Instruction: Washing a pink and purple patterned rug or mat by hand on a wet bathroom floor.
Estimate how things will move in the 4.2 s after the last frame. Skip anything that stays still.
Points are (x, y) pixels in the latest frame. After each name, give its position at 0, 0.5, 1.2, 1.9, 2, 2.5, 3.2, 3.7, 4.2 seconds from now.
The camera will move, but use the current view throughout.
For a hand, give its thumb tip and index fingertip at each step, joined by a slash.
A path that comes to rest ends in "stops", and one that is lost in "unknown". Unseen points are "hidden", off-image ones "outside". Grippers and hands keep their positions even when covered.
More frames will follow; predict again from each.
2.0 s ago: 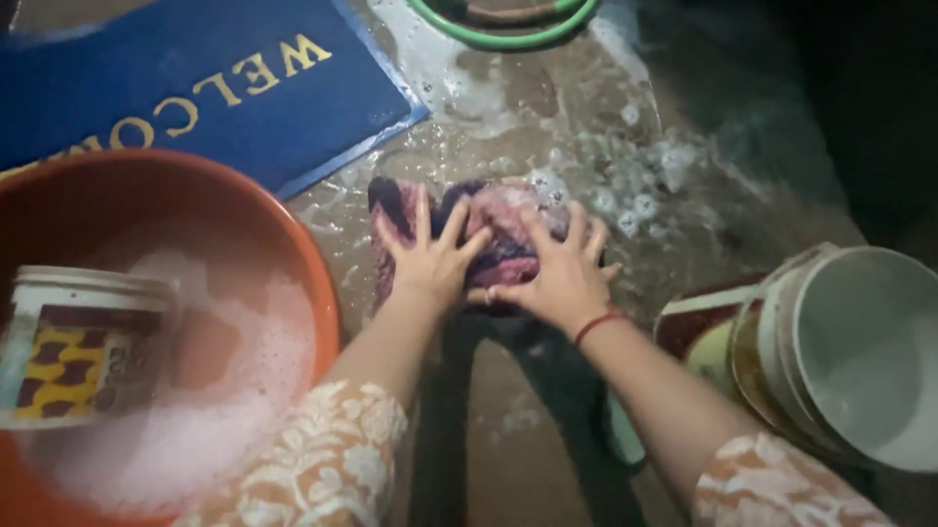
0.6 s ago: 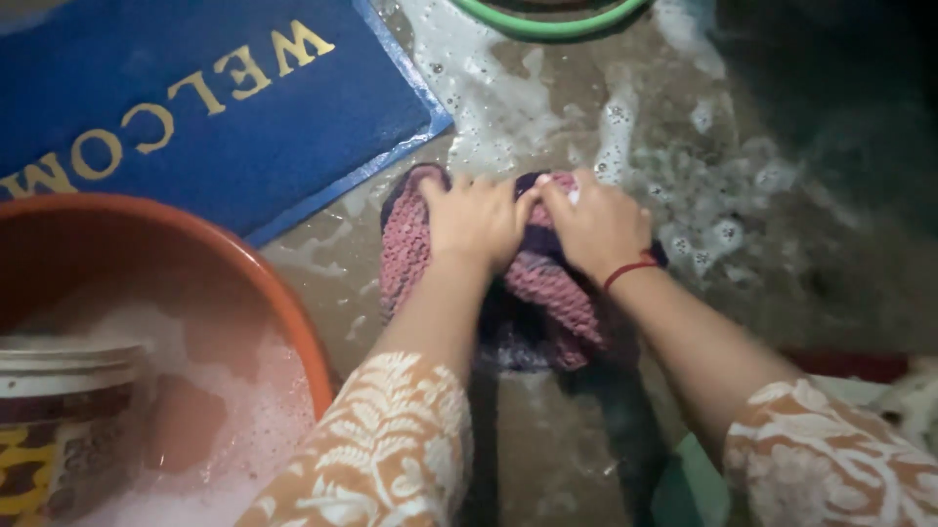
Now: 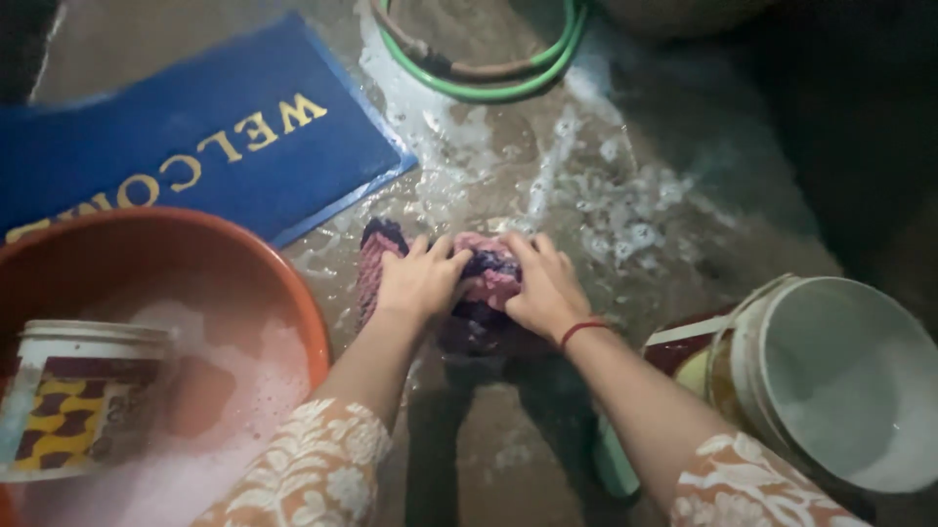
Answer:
pink and purple knitted mat: (476, 285) (508, 233) (491, 270) (492, 250) (492, 255) (486, 257) (500, 269) (496, 269) (494, 274)
left hand: (473, 289)/(464, 259) (517, 248)/(500, 200) (478, 276)/(470, 244) (497, 212)/(467, 224) (494, 220)/(468, 233) (486, 247)/(460, 226) (465, 230)/(481, 209) (506, 256)/(482, 225) (500, 216)/(476, 210)
right hand: (494, 304)/(507, 236) (562, 252)/(563, 192) (503, 262)/(516, 237) (499, 200)/(520, 210) (501, 202)/(522, 213) (486, 272)/(518, 216) (515, 281)/(527, 215) (509, 264)/(516, 230) (511, 224)/(520, 219)

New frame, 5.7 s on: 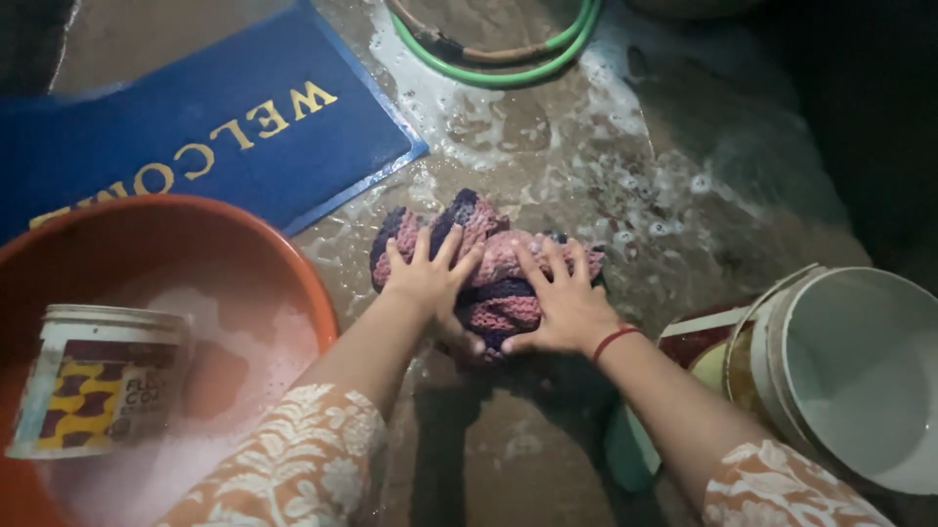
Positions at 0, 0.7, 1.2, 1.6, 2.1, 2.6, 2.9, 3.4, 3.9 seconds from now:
pink and purple knitted mat: (491, 275) (485, 268) (486, 257) (486, 255) (498, 255) (520, 281) (540, 319) (584, 315) (601, 311)
left hand: (473, 359)/(478, 245) (447, 320)/(481, 228) (452, 290)/(487, 211) (442, 299)/(480, 206) (460, 294)/(465, 205) (448, 299)/(471, 223) (467, 301)/(495, 228) (489, 191)/(533, 140) (627, 194)/(535, 181)
right hand: (504, 348)/(522, 248) (511, 299)/(511, 226) (508, 276)/(505, 213) (502, 274)/(503, 210) (530, 274)/(511, 187) (625, 238)/(599, 189) (660, 267)/(638, 223) (779, 230)/(748, 167) (823, 165)/(777, 110)

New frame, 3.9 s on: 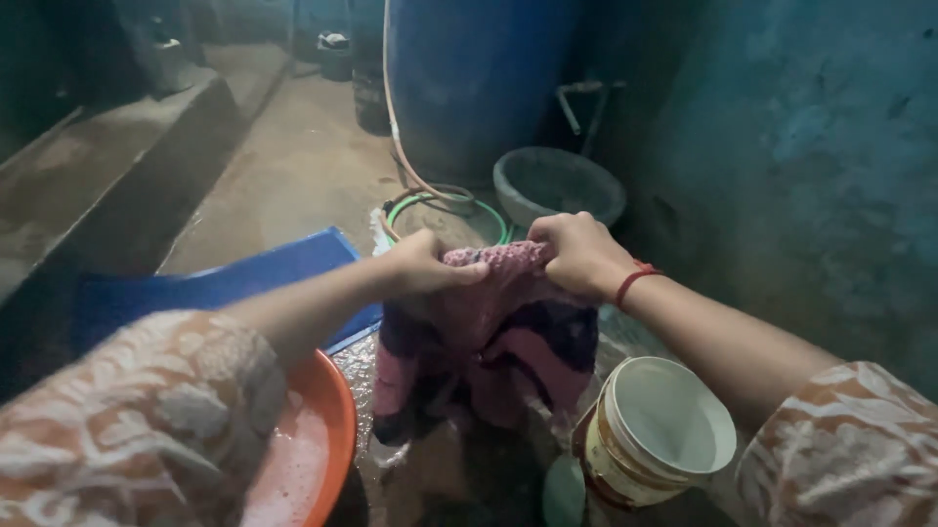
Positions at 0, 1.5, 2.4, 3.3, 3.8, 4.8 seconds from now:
pink and purple knitted mat: (484, 337) (467, 375) (469, 347) (469, 335) (477, 367) (449, 381)
left hand: (479, 275)/(450, 281) (478, 249)/(478, 287) (429, 300)/(434, 281) (410, 263)/(417, 258) (441, 329)/(442, 308) (450, 238)/(437, 261)
right hand: (550, 263)/(532, 247) (490, 230)/(485, 258) (519, 277)/(505, 259) (530, 280)/(526, 262) (519, 302)/(510, 289) (467, 260)/(453, 289)

